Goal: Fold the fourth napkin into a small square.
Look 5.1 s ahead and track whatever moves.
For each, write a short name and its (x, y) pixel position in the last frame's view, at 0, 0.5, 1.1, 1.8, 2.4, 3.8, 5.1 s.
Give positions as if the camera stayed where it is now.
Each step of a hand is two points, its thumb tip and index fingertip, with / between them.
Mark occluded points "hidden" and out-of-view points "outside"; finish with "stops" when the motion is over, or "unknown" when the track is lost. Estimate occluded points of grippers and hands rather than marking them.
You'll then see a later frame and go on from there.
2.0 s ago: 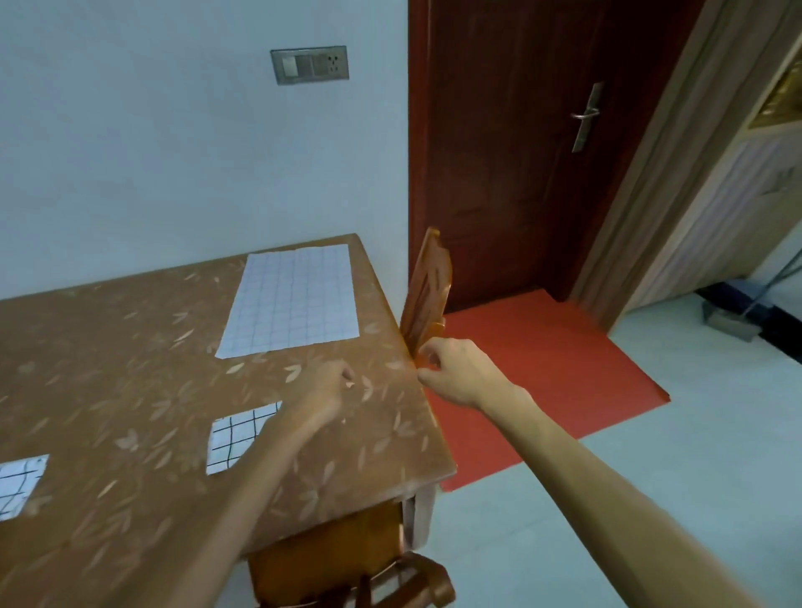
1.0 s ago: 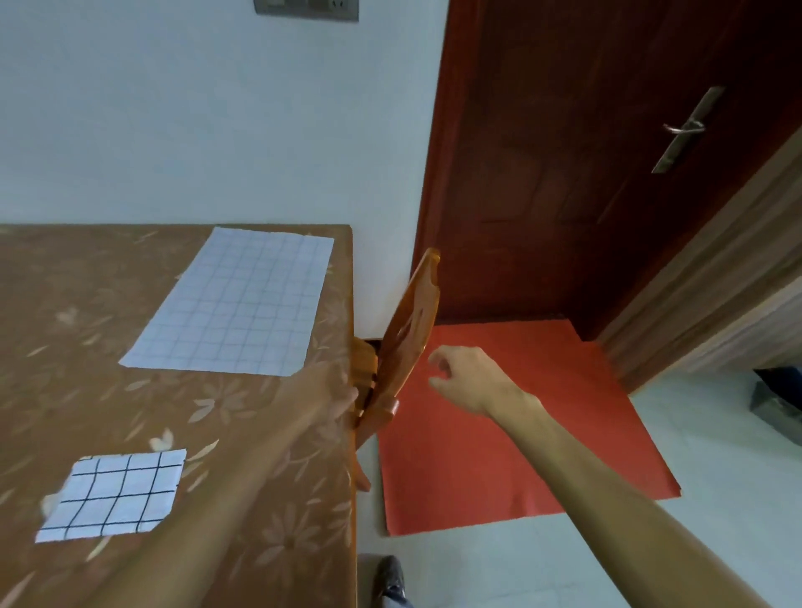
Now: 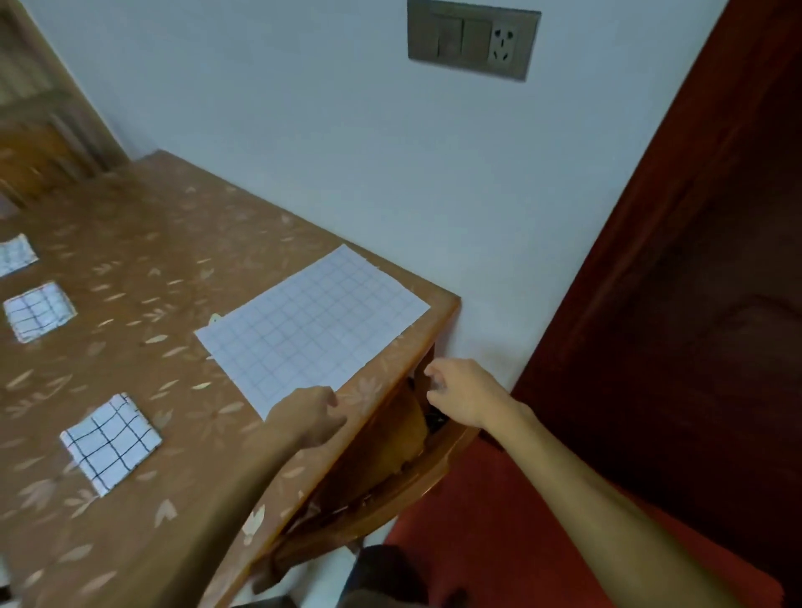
white checked napkin: (313, 327) (313, 327) (319, 334) (334, 349) (330, 364) stops
left hand: (345, 411)/(335, 403) (332, 375)/(326, 367) (332, 389)/(336, 389) (335, 424)/(308, 397) (257, 405)/(260, 408) (279, 358)/(265, 348) (254, 411)/(235, 405)
right hand: (432, 387)/(425, 366) (402, 343)/(392, 338) (388, 347)/(374, 339) (403, 338)/(389, 338) (414, 314)/(410, 307) (361, 306)/(361, 293) (341, 381)/(323, 376)

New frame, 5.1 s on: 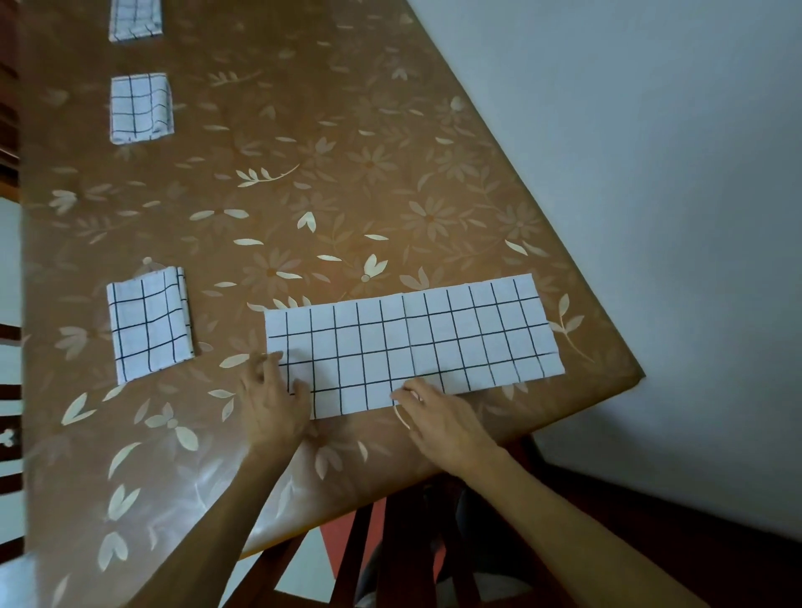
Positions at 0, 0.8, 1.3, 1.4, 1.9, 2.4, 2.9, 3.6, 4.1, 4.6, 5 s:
white checked napkin: (414, 345) (441, 344) (459, 347) (463, 350) (471, 354) (446, 375) (450, 367) stops
left hand: (296, 384)/(279, 362) (344, 415)/(319, 389) (347, 386)/(317, 332) (372, 387)/(357, 337) (407, 405)/(414, 387) (392, 414)/(387, 425) (399, 397)/(394, 406) (458, 373)/(455, 342) (455, 391)/(445, 336) (446, 419)/(444, 363) (435, 444)/(434, 405)
right hand: (413, 418)/(395, 392) (440, 411)/(431, 385) (480, 397)/(463, 386) (491, 404)/(472, 397) (521, 408)/(514, 410) (509, 390)/(507, 406) (508, 384)/(507, 388) (496, 371)/(496, 343) (474, 346)/(483, 313) (456, 356)/(462, 320) (484, 355)/(479, 330)

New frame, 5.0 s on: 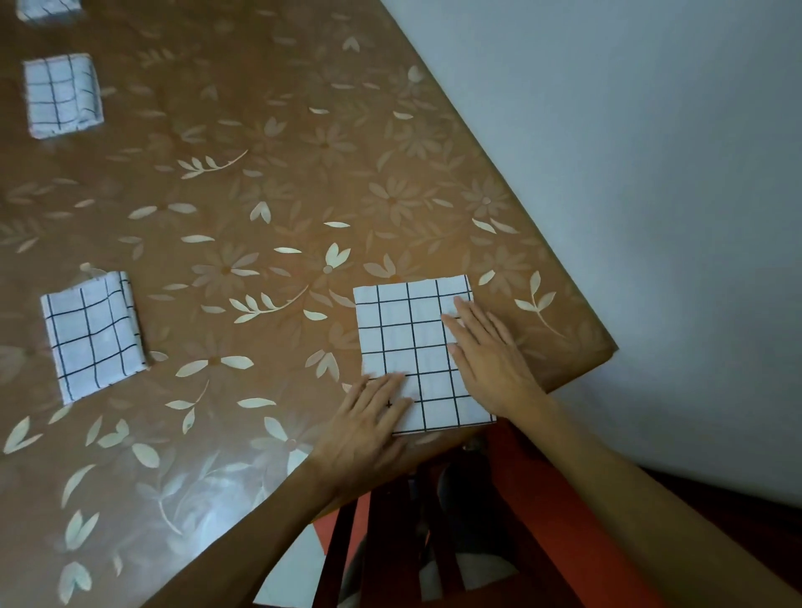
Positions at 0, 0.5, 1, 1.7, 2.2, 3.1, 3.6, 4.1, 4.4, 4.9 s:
white checked napkin: (420, 353) (413, 361) (394, 374) (394, 360) (393, 358) (392, 358) (392, 360) (401, 358) (405, 365) (391, 363)
left hand: (410, 437)/(407, 397) (391, 427)/(394, 415) (347, 432)/(343, 413) (348, 382)/(330, 358) (346, 392)/(342, 363) (354, 386)/(366, 339) (406, 358)/(391, 322) (373, 377)/(355, 335) (375, 376)/(368, 346) (340, 365)/(324, 353)
right hand: (454, 342)/(448, 316) (487, 428)/(466, 392) (455, 403)/(452, 390) (451, 371)/(460, 383) (447, 360)/(460, 355) (399, 364)/(410, 318) (411, 369)/(417, 326) (447, 363)/(462, 327) (439, 366)/(450, 360) (429, 366)/(417, 363)

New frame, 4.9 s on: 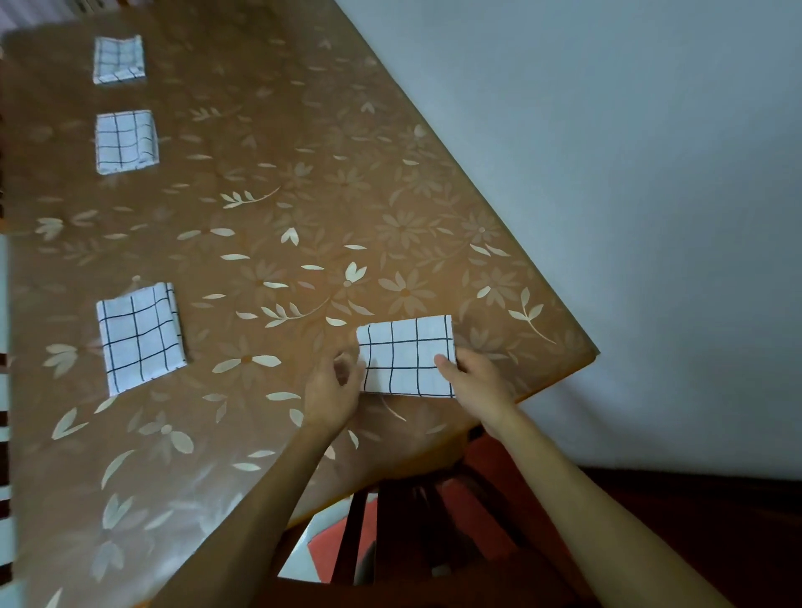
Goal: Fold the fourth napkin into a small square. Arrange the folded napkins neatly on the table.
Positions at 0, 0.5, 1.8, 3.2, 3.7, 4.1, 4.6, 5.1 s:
white checked napkin: (406, 356) (329, 467) outside outside (91, 197) (119, 201) (133, 214) (130, 213)
left hand: (362, 358)/(345, 351) (271, 468)/(287, 467) outside outside (100, 176)/(126, 161) (102, 195)/(130, 191) (124, 220)/(162, 211) (94, 291)/(121, 296)
right hand: (439, 355)/(428, 355) (383, 472)/(367, 457) outside outside (101, 231)/(115, 237) (103, 241)/(127, 230) (122, 225)/(163, 236) (124, 350)/(145, 360)

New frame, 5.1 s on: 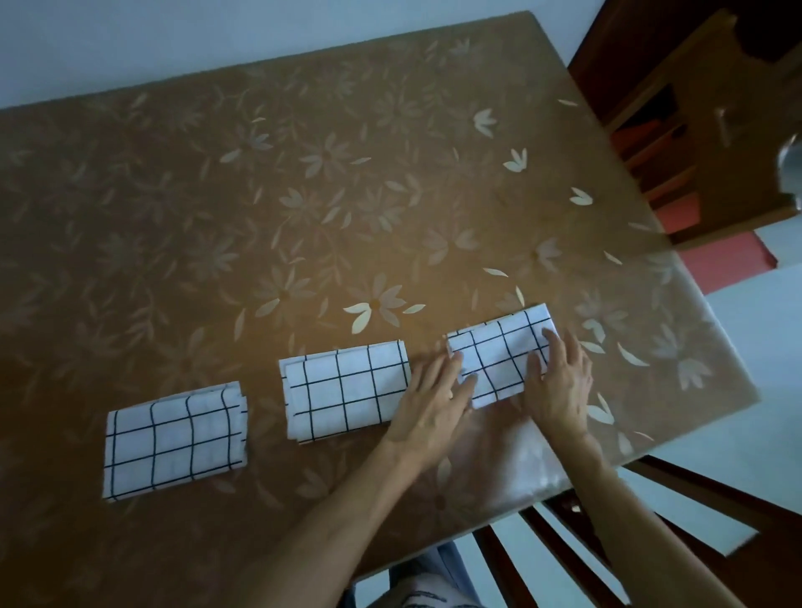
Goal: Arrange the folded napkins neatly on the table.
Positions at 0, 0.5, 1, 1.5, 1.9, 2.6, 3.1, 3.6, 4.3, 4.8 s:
white checked napkin: (505, 355) (482, 347) (493, 346) stops
white checked napkin: outside outside outside outside outside outside outside outside (35, 488) (42, 487)
left hand: (464, 409)/(469, 377) (447, 412)/(458, 378) (334, 412)/(316, 371) (304, 420)/(286, 382) (163, 468)/(156, 450) (194, 463)/(161, 421) (18, 509)/outside outside (8, 515)/(5, 473) (20, 517)/outside
right hand: (536, 359)/(545, 337) (521, 372)/(526, 348) (377, 421)/(372, 381) (379, 411)/(362, 376) (224, 469)/(216, 425) (206, 446)/(217, 399) (115, 468)/(126, 436) outside (38, 513)/(24, 466) (37, 512)/(76, 445)

